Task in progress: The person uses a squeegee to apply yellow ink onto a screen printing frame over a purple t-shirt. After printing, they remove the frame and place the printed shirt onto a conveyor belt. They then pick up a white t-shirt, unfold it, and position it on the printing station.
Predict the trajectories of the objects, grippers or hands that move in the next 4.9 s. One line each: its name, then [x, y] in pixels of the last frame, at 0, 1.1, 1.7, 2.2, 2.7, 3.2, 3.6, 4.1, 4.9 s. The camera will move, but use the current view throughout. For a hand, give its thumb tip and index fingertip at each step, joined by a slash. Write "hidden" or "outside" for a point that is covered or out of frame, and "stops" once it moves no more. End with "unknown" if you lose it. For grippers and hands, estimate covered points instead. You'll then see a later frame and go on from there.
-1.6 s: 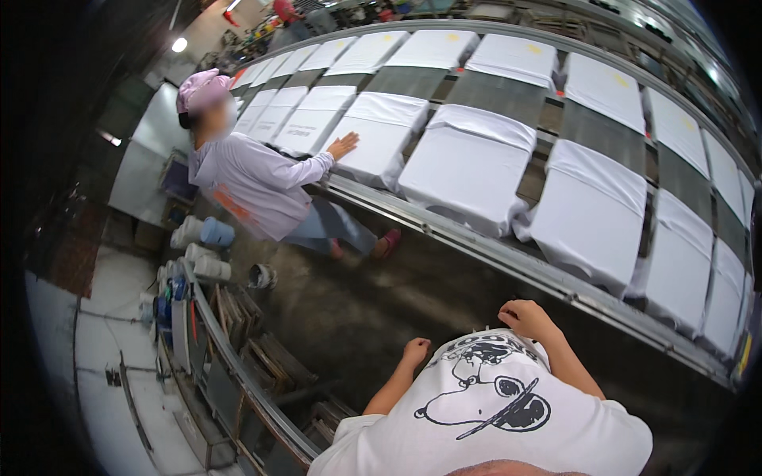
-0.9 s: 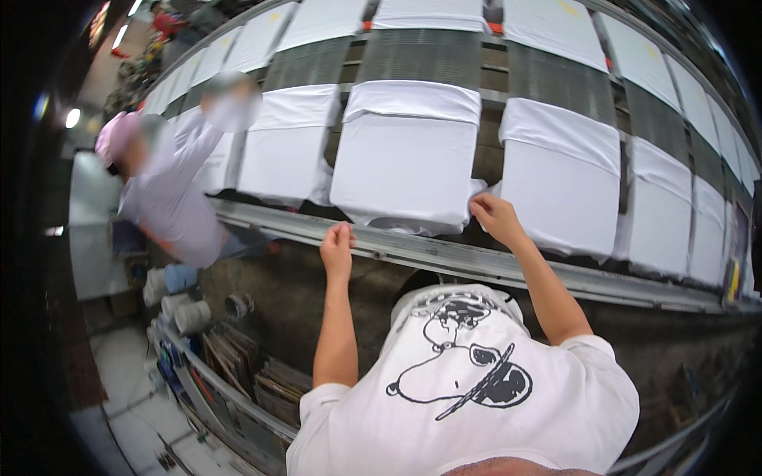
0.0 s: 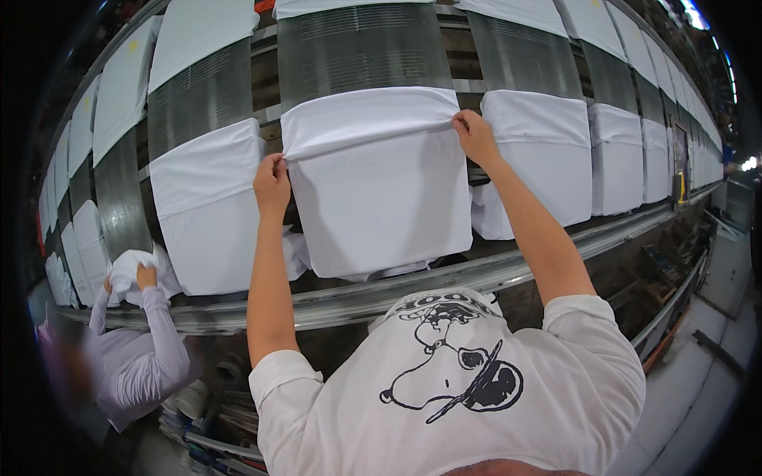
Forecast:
left hand: [283, 161]/[283, 158] [290, 172]/[289, 169] [370, 296]/[365, 290] [409, 360]/[409, 361] [363, 381]/[369, 379] [284, 389]/[288, 385] [279, 399]/[288, 397] [203, 387]/[210, 390] [154, 362]/[158, 363]
right hand: [455, 125]/[455, 121] [470, 145]/[470, 143] [417, 268]/[415, 266] [379, 351]/[378, 348] [395, 284]/[395, 278] [306, 337]/[313, 335] [199, 377]/[205, 375] [168, 353]/[172, 349] [99, 336]/[101, 333]

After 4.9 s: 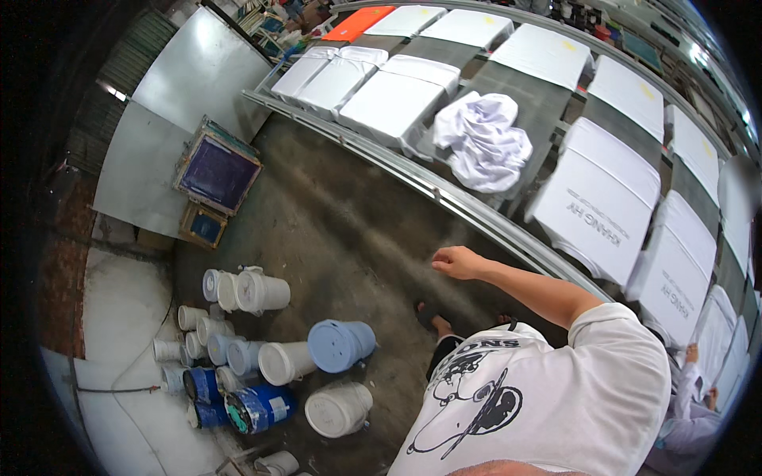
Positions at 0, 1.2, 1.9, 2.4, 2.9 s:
white t-shirt: [482, 140] [497, 144] [461, 87] [437, 43] [438, 52]
left hand: [435, 389]/[437, 394] [447, 140]/[448, 149] [465, 46]/[476, 33] [398, 8]/[407, 1] [372, 25]/[377, 25]
right hand: [436, 266]/[438, 263] [546, 161]/[544, 165] [466, 13]/[472, 18] outside outside

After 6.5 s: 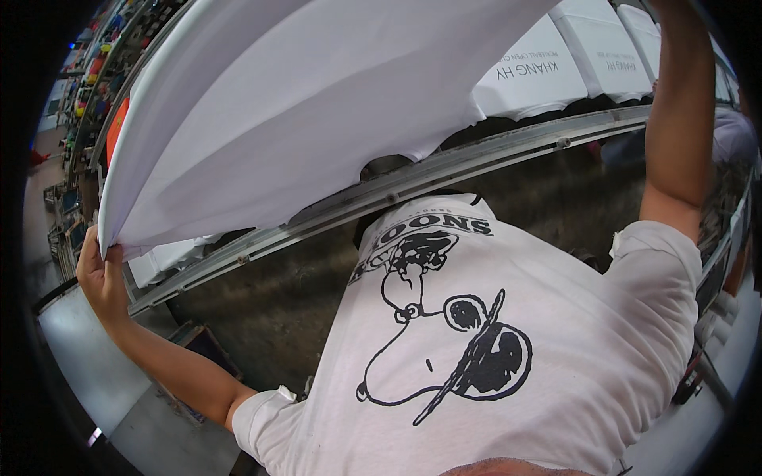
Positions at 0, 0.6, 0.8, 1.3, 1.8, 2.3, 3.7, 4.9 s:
white t-shirt: [310, 107] [337, 80] [339, 86] [339, 101] [335, 74] [293, 101] [355, 153] [372, 142]
left hand: [116, 238]/[112, 225] [125, 213]/[122, 200] [127, 214]/[124, 201] [141, 223]/[140, 211] [161, 189]/[161, 172] [128, 206]/[126, 185] [311, 185]/[308, 193] [287, 204]/[288, 195]

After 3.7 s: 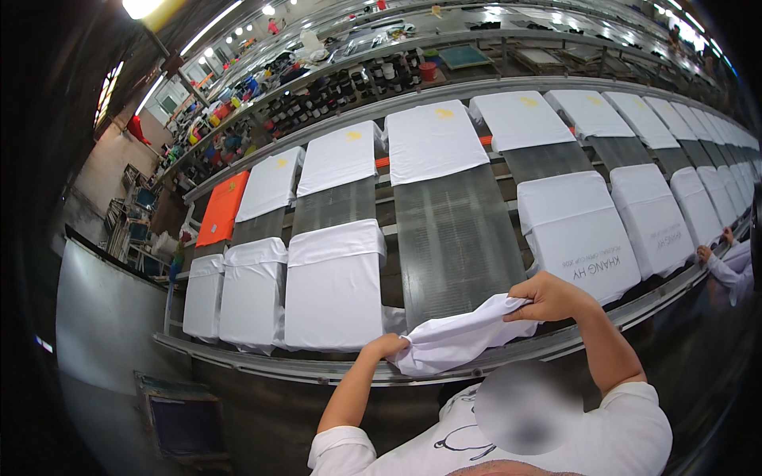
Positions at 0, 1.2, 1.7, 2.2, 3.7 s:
white t-shirt: [462, 336] [478, 333] [465, 346] [471, 350] [522, 323]
left hand: [408, 345]/[401, 350] [392, 360]/[394, 352] [405, 353]/[403, 353] [399, 351]/[396, 355] [486, 339]/[482, 342]
right hand: [509, 321]/[511, 312] [550, 290]/[546, 285] [500, 345]/[518, 340] [523, 343]/[535, 333] [553, 288]/[548, 292]

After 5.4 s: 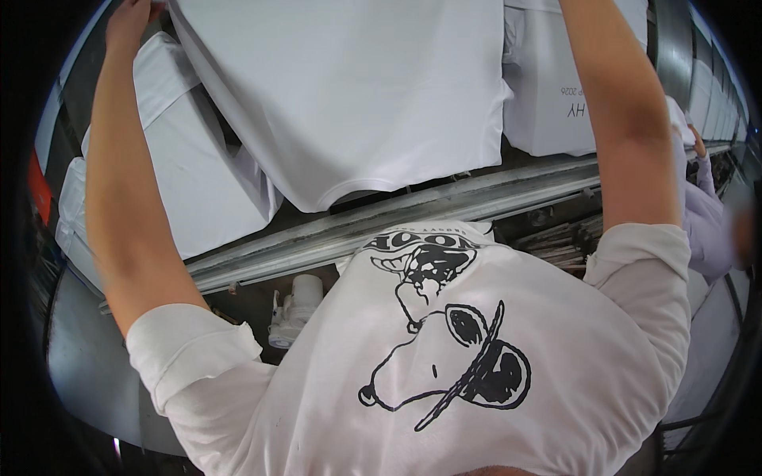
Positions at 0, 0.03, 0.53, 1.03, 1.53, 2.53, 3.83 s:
white t-shirt: [357, 89] [358, 88] [362, 82] [363, 58] [348, 55] [357, 63] [355, 47]
left hand: outside outside [317, 169]/[313, 170] [397, 165]/[396, 175] [422, 166]/[419, 174] [263, 183]/[269, 172] [260, 195]/[258, 186]
right hand: outside outside [505, 83]/[512, 64] [512, 126]/[513, 126] [520, 128]/[524, 126] [506, 112]/[506, 111] [482, 138]/[487, 135]

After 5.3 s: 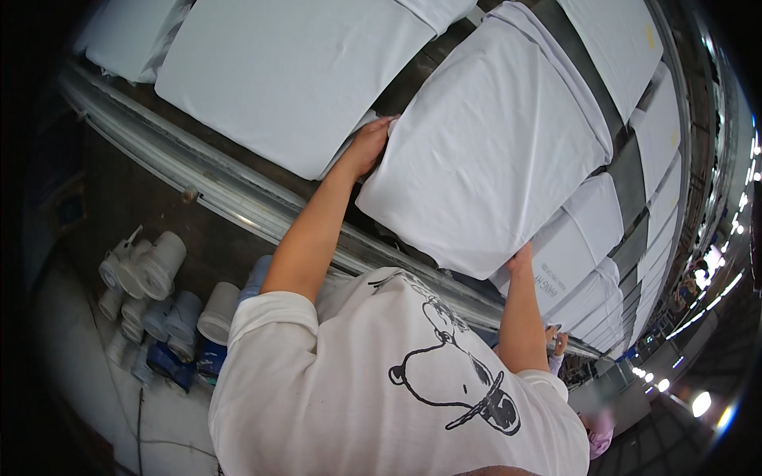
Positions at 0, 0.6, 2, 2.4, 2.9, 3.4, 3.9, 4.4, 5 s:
white t-shirt: [488, 149] [477, 155] [493, 169] [489, 175] [482, 167] [496, 171] [490, 162] [485, 178] [465, 193]
left hand: [393, 113]/[406, 118] [372, 96]/[352, 89] [421, 218]/[422, 212] [413, 233]/[420, 231] [401, 231]/[407, 230] [385, 217]/[380, 206] [430, 63]/[427, 53] [490, 32]/[490, 25] [438, 68]/[435, 56]
right hand: [520, 224]/[508, 218] [520, 224]/[514, 219] [448, 236]/[448, 230] [444, 249]/[446, 248] [434, 252]/[436, 250] [473, 271]/[476, 267] [542, 225]/[550, 217] [600, 193]/[602, 192] [551, 228]/[552, 227]

